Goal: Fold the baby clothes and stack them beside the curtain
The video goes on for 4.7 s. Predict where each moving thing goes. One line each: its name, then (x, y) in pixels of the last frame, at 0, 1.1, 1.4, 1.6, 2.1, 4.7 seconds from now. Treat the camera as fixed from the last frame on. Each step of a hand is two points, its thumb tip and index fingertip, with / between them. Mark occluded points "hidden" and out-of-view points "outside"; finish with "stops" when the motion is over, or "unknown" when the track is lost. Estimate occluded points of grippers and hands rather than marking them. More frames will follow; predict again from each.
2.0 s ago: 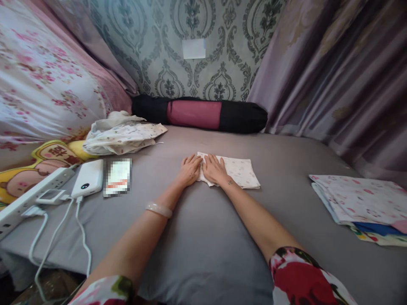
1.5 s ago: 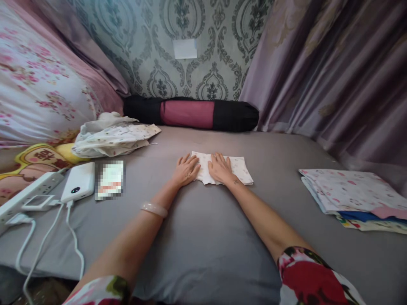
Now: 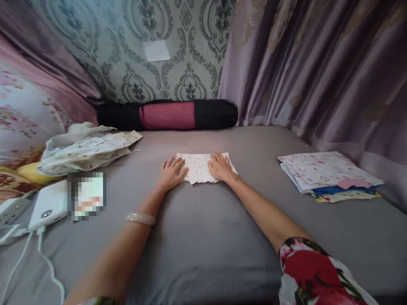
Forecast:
folded white baby garment with faint print: (205, 168) (204, 168) (204, 167) (205, 167) (216, 162) (305, 169)
right hand: (210, 162)/(212, 155) (230, 162)/(232, 165) (229, 163)/(230, 165) (227, 161)/(229, 163) (236, 155)/(246, 153) (324, 160)/(324, 160)

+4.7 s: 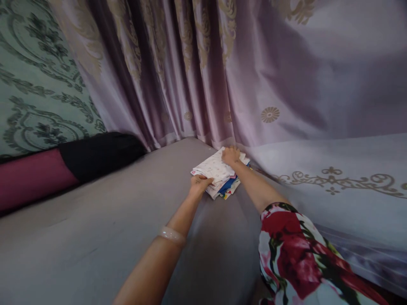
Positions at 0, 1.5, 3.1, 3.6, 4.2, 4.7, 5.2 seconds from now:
folded white baby garment with faint print: (216, 167) (224, 161) stops
left hand: (215, 179)/(209, 180) (103, 228)/(105, 226) outside unknown
right hand: (225, 152)/(226, 151) (201, 168)/(202, 164) (110, 239)/(114, 222) (110, 239)/(114, 222) (111, 238)/(115, 222) (96, 238)/(101, 215) (71, 217)/(83, 210)

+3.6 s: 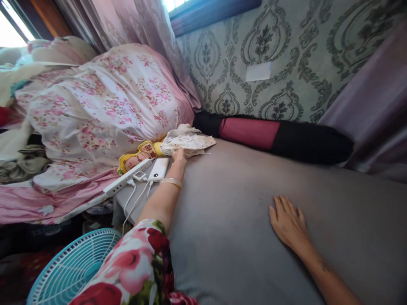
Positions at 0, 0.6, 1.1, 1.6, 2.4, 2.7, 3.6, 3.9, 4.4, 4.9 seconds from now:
white printed long-sleeved baby shirt: (191, 142) (194, 141) (227, 158) (262, 170) (266, 201) (266, 202) (267, 189) stops
left hand: (186, 148)/(183, 149) (201, 136)/(201, 137) (252, 145)/(247, 151) unknown
right hand: (273, 209)/(275, 198) (273, 208)/(275, 198) (273, 200)/(278, 188) (292, 182)/(289, 180) (304, 193)/(299, 187) (289, 185)/(281, 184) (320, 182)/(315, 182) (320, 183)/(314, 184) (319, 185)/(313, 185) (318, 198)/(314, 197)

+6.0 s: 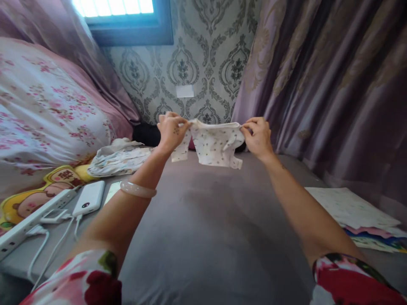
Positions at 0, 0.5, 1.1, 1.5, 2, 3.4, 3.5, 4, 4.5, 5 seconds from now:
white printed long-sleeved baby shirt: (214, 144) (214, 154) (213, 153) (208, 157) (203, 193) (207, 191) (207, 189) (207, 184) stops
right hand: (238, 132)/(236, 136) (240, 132)/(237, 136) (237, 131)/(234, 133) (236, 135)/(231, 137) (242, 143)/(239, 146) (221, 165)/(221, 167) (220, 164)/(221, 166) (220, 162)/(221, 163) (232, 160)/(233, 169) (244, 168)/(248, 170)

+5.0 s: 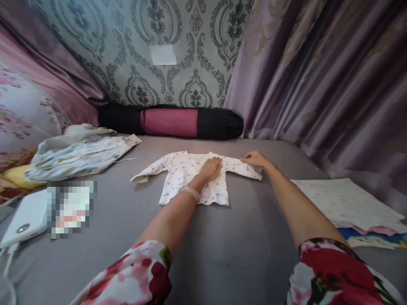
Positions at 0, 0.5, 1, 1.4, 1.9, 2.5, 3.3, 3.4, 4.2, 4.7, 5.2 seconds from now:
left hand: (221, 165)/(222, 160) (224, 167)/(222, 160) (229, 170)/(223, 160) (226, 168)/(219, 160) (195, 187)/(190, 175) (192, 187)/(186, 176) (138, 162)/(143, 162) (130, 170)/(135, 169) (159, 177)/(156, 175) (135, 158)/(139, 156) (134, 162)/(139, 160)
right hand: (240, 160)/(244, 162) (250, 164)/(254, 165) (257, 170)/(258, 170) (233, 160)/(230, 156) (215, 163)/(220, 157) (201, 159)/(209, 153) (199, 158)/(201, 151) (191, 157)/(190, 151) (170, 162)/(173, 155) (170, 162)/(173, 155) (166, 164)/(171, 156)

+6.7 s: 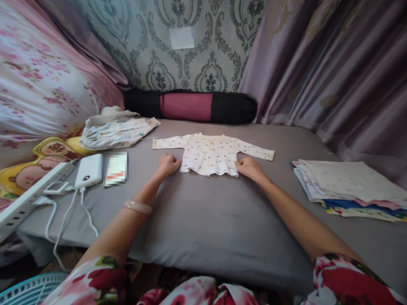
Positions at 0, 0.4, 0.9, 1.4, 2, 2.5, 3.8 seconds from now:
left hand: (180, 161)/(176, 165) (184, 168)/(179, 173) (179, 165)/(177, 166) (194, 159)/(195, 156) (209, 162)/(209, 154) (216, 156)/(216, 148) (230, 151)/(233, 147)
right hand: (235, 162)/(239, 170) (233, 170)/(236, 174) (241, 169)/(242, 168) (225, 164)/(224, 159) (212, 163)/(211, 154) (218, 156)/(220, 146) (270, 153)/(267, 149)

